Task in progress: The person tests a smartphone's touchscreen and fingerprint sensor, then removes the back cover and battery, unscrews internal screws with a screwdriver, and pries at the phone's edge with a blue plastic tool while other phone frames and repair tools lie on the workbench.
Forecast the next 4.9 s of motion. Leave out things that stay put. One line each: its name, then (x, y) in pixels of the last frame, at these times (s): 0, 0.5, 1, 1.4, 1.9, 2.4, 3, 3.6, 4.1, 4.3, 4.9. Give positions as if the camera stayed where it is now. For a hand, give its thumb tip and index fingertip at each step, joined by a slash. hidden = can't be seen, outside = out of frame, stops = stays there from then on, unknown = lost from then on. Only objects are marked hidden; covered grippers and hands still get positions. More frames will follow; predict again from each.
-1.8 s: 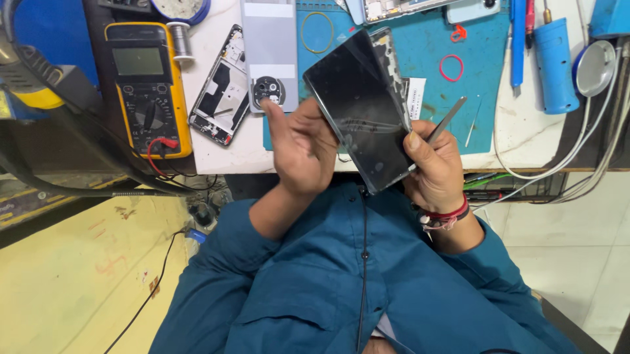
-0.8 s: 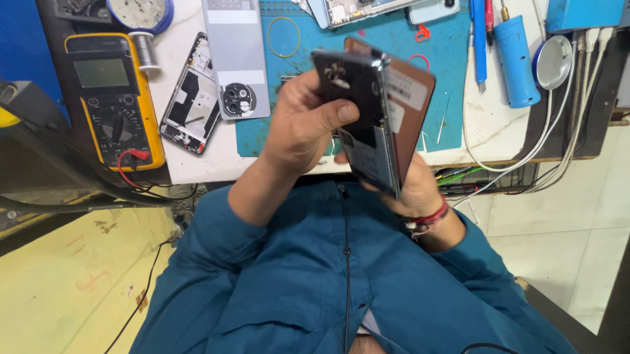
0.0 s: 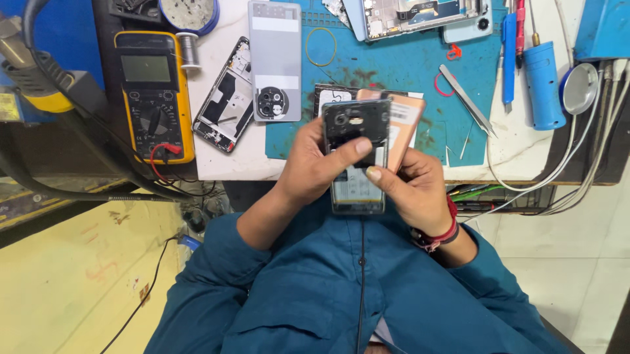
opened smartphone with loose copper-backed screen: (362, 152) (347, 157) (351, 163) (356, 177) stops
blue plastic utility knife: (509, 59) (509, 59) (521, 46) (525, 150) (481, 175) (475, 174) (472, 173) (472, 172) (471, 175) (467, 179) (465, 179)
left hand: (362, 144)/(368, 129) (356, 146)/(363, 139) (360, 153)/(368, 146) (367, 173)/(375, 168) (367, 181)/(375, 167) stops
right hand: (375, 173)/(370, 161) (488, 87)/(500, 80) (515, 85)/(523, 80) (471, 136)/(482, 117) (437, 158)/(455, 144) (434, 156)/(446, 144) (434, 154)/(445, 144) (434, 153)/(444, 143) (434, 156)/(444, 147) (431, 158)/(441, 150) (433, 159)/(447, 147)

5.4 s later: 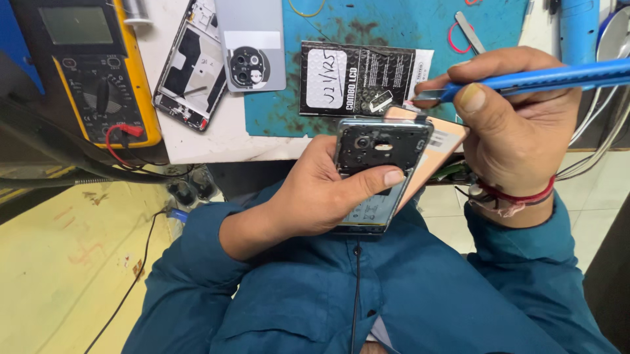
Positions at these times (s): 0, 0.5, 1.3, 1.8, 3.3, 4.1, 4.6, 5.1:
opened smartphone with loose copper-backed screen: (384, 171) (389, 173) (389, 167) (388, 165) (390, 163) (394, 157) (397, 159) (399, 157)
blue plastic utility knife: (537, 81) (527, 86) (528, 114) (528, 116) (530, 110) (533, 133) (511, 71) (524, 118)
left hand: (393, 176)/(407, 159) (399, 180)/(414, 163) (402, 176)/(414, 143) (400, 177)/(412, 155) (402, 177)/(412, 163) (405, 174)/(414, 159) (411, 177)/(430, 157) (408, 176)/(421, 158)
right hand: (471, 93)/(469, 79) (472, 97)/(472, 86) (468, 113)/(469, 101) (469, 116)/(466, 104) (445, 131)/(462, 102) (437, 141)/(446, 110) (430, 121)/(442, 92) (442, 143)/(440, 117)

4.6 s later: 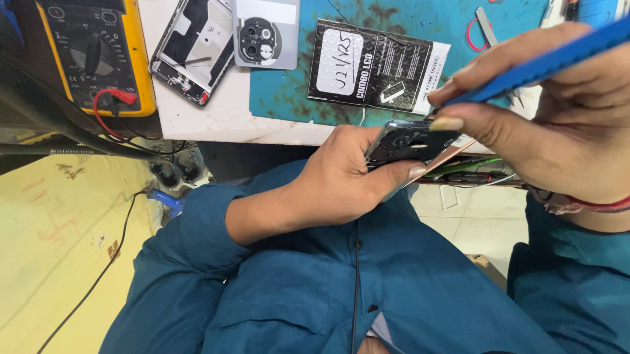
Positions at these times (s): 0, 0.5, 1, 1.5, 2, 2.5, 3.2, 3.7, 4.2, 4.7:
opened smartphone with loose copper-backed screen: (408, 150) (409, 149) (398, 161) (399, 168) (403, 173) (405, 174) (436, 156) (432, 37) (389, 67) (388, 73)
blue plastic utility knife: (546, 65) (552, 115) (551, 106) (558, 92) (558, 96) (559, 105) (590, 114) outside (498, 180) (494, 178)
left hand: (421, 170)/(441, 152) (417, 169)/(430, 152) (407, 177)/(430, 137) (383, 112)/(438, 137) (393, 126)/(437, 162) (396, 146)/(441, 167) (416, 185)/(451, 132) (444, 110)/outside (417, 106)/outside (417, 104)/(370, 7)
right hand: (451, 112)/(470, 82) (461, 137)/(464, 108) (455, 126)/(456, 103) (449, 130)/(447, 112) (451, 141)/(446, 119) (455, 147)/(450, 125) (502, 168)/(499, 136) (595, 101)/(617, 58) (445, 152)/(469, 126) (427, 142)/(448, 125)

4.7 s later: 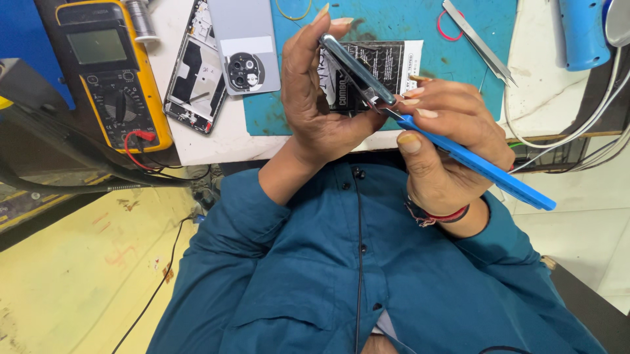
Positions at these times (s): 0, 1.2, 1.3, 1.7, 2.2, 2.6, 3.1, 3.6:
blue plastic utility knife: (476, 161) (462, 178) (458, 179) (455, 185) (456, 195) (453, 195) (430, 198) (415, 197)
left hand: (400, 100)/(320, 21) (406, 102)/(323, 20) (405, 101)/(324, 19) (397, 103)/(328, 22) (389, 103)/(329, 19) (382, 104)/(336, 26) (383, 106)/(337, 26) (378, 110)/(337, 32)
right hand: (402, 135)/(420, 115) (390, 128)/(411, 119) (386, 130)/(407, 120) (379, 134)/(396, 124) (383, 138)/(389, 125) (380, 135)/(388, 125) (376, 127)/(387, 118) (374, 125)/(386, 113)

